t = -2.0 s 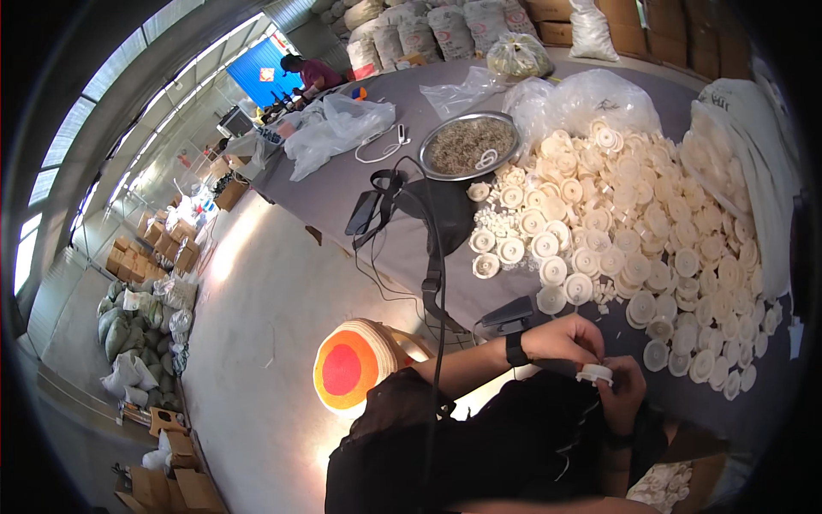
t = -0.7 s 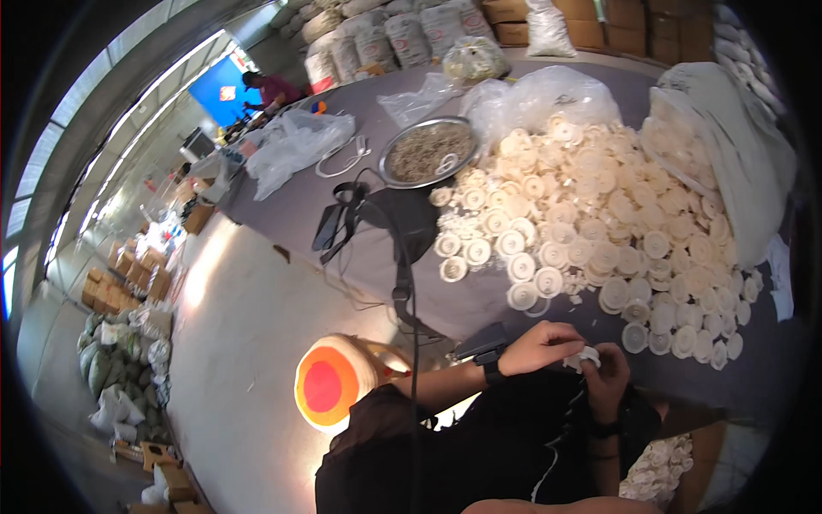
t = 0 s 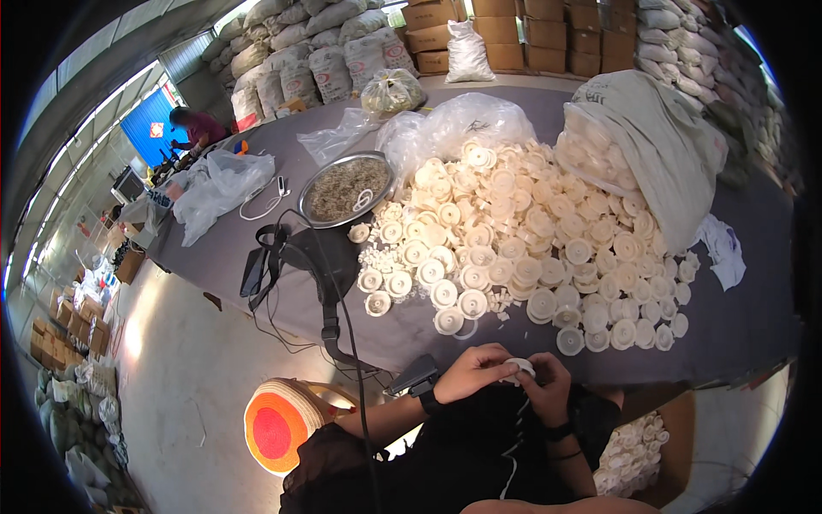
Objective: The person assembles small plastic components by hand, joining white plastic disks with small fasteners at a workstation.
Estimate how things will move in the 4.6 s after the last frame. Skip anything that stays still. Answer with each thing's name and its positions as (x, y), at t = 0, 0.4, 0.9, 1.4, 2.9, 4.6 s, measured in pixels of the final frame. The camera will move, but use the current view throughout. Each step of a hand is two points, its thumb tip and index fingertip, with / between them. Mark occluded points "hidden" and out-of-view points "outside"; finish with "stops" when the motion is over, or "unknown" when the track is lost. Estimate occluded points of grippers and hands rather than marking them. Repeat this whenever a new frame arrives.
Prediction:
left hand: (513, 368)/(517, 367) (512, 369)/(511, 368) (512, 372)/(508, 369) (513, 381)/(507, 371) (472, 343)/(472, 323) (411, 312)/(411, 303)
right hand: (518, 374)/(526, 364) (517, 372)/(525, 365) (516, 374)/(524, 367) (519, 378)/(529, 365) (610, 383)/(578, 387) (561, 362)/(557, 346)

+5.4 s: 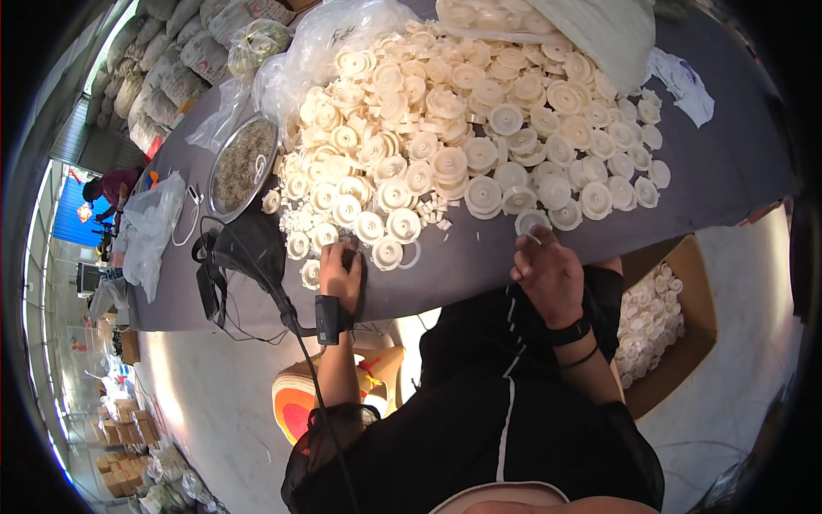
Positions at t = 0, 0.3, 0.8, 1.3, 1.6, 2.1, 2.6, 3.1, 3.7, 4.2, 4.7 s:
small metal spring: hidden (335, 243) (476, 273) (433, 257) (342, 235) hidden hidden hidden hidden hidden hidden
left hand: (355, 257)/(351, 247) (335, 249)/(333, 241) (470, 282)/(474, 267) (421, 257)/(430, 258) (342, 238)/(338, 232) (388, 209)/(385, 195) (242, 161)/(220, 166) (265, 159)/(247, 150) (260, 162)/(244, 157) (251, 159)/(238, 150) (270, 164)/(259, 157)
right hand: (554, 244)/(536, 230) (550, 247)/(531, 237) (485, 268)/(473, 262) (492, 267)/(492, 260) (480, 270)/(478, 261) (451, 265)/(453, 229) (450, 275)/(449, 243) (461, 284)/(458, 260) (475, 291)/(466, 273) (457, 281)/(452, 261) (452, 277)/(449, 261)

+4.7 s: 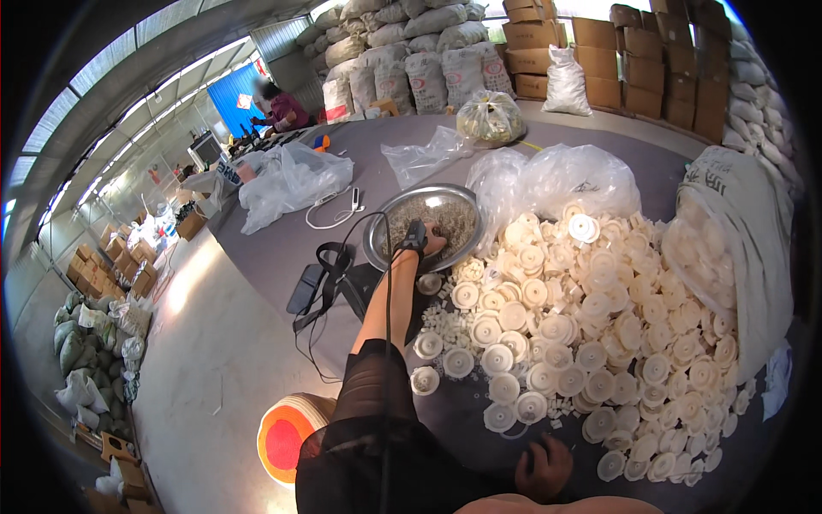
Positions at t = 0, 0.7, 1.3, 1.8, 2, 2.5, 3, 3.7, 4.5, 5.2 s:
left hand: (445, 243)/(438, 226) (448, 245)/(432, 221) (449, 242)/(438, 218) (431, 215)/(419, 202) (447, 219)/(426, 202) (451, 234)/(430, 206) (452, 233)/(434, 205) (458, 235)/(434, 209) (453, 243)/(438, 215) (447, 241)/(439, 215)

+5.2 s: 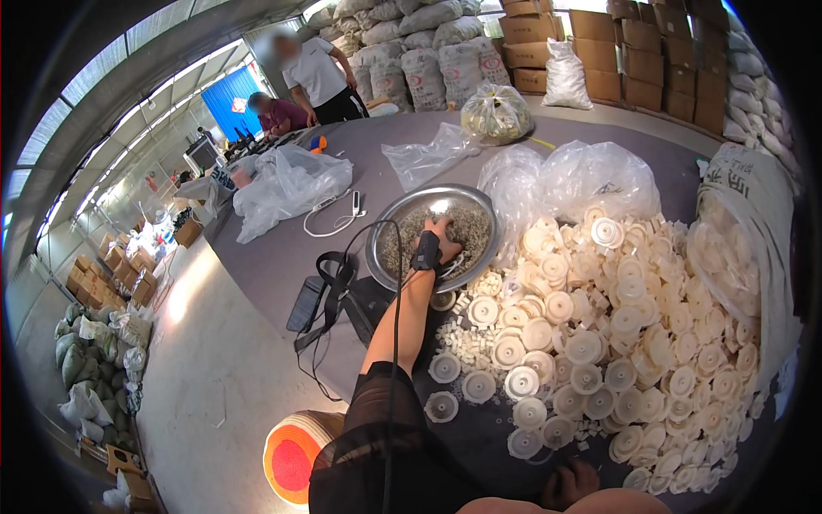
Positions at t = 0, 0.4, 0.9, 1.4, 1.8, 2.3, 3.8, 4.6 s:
clump of small metal springs: hidden hidden (449, 241) (452, 219) (457, 217) (576, 324) (570, 347) (570, 347)
bunch of thin white plastic rings: (451, 263) (451, 263) hidden hidden hidden hidden (418, 250) (419, 232)
left hand: (457, 248)/(446, 220) (471, 246)/(449, 218) (464, 254)/(449, 223) (450, 226)/(435, 205) (464, 228)/(458, 205) (566, 341)/(580, 307) (436, 218)/(428, 216) (418, 223)/(411, 216)

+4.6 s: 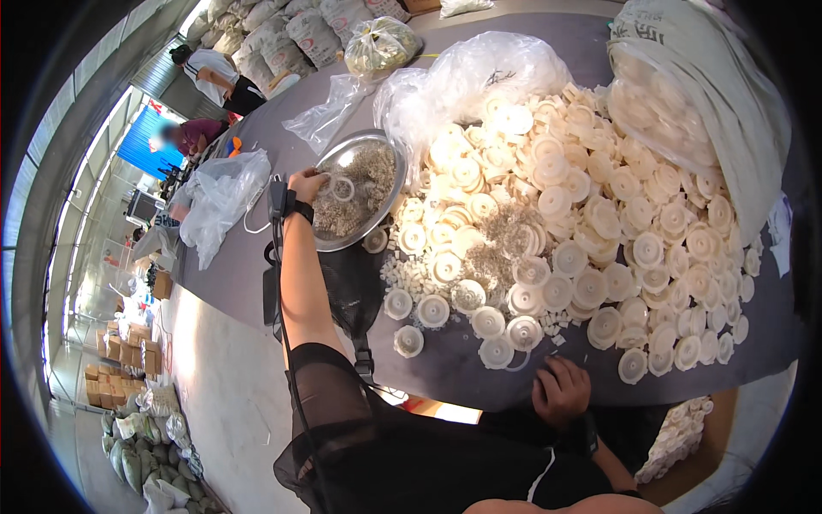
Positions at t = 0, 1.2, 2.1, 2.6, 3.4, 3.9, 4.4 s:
bunch of thin white plastic rings: (339, 188) (334, 199) (334, 194) (327, 183) (486, 227) stops
left hand: (334, 181)/(326, 176) (315, 184)/(312, 181) (329, 194)/(329, 191) (324, 182)/(330, 184) (407, 168)/(404, 157) (383, 193)/(373, 170) (373, 203)/(357, 184)

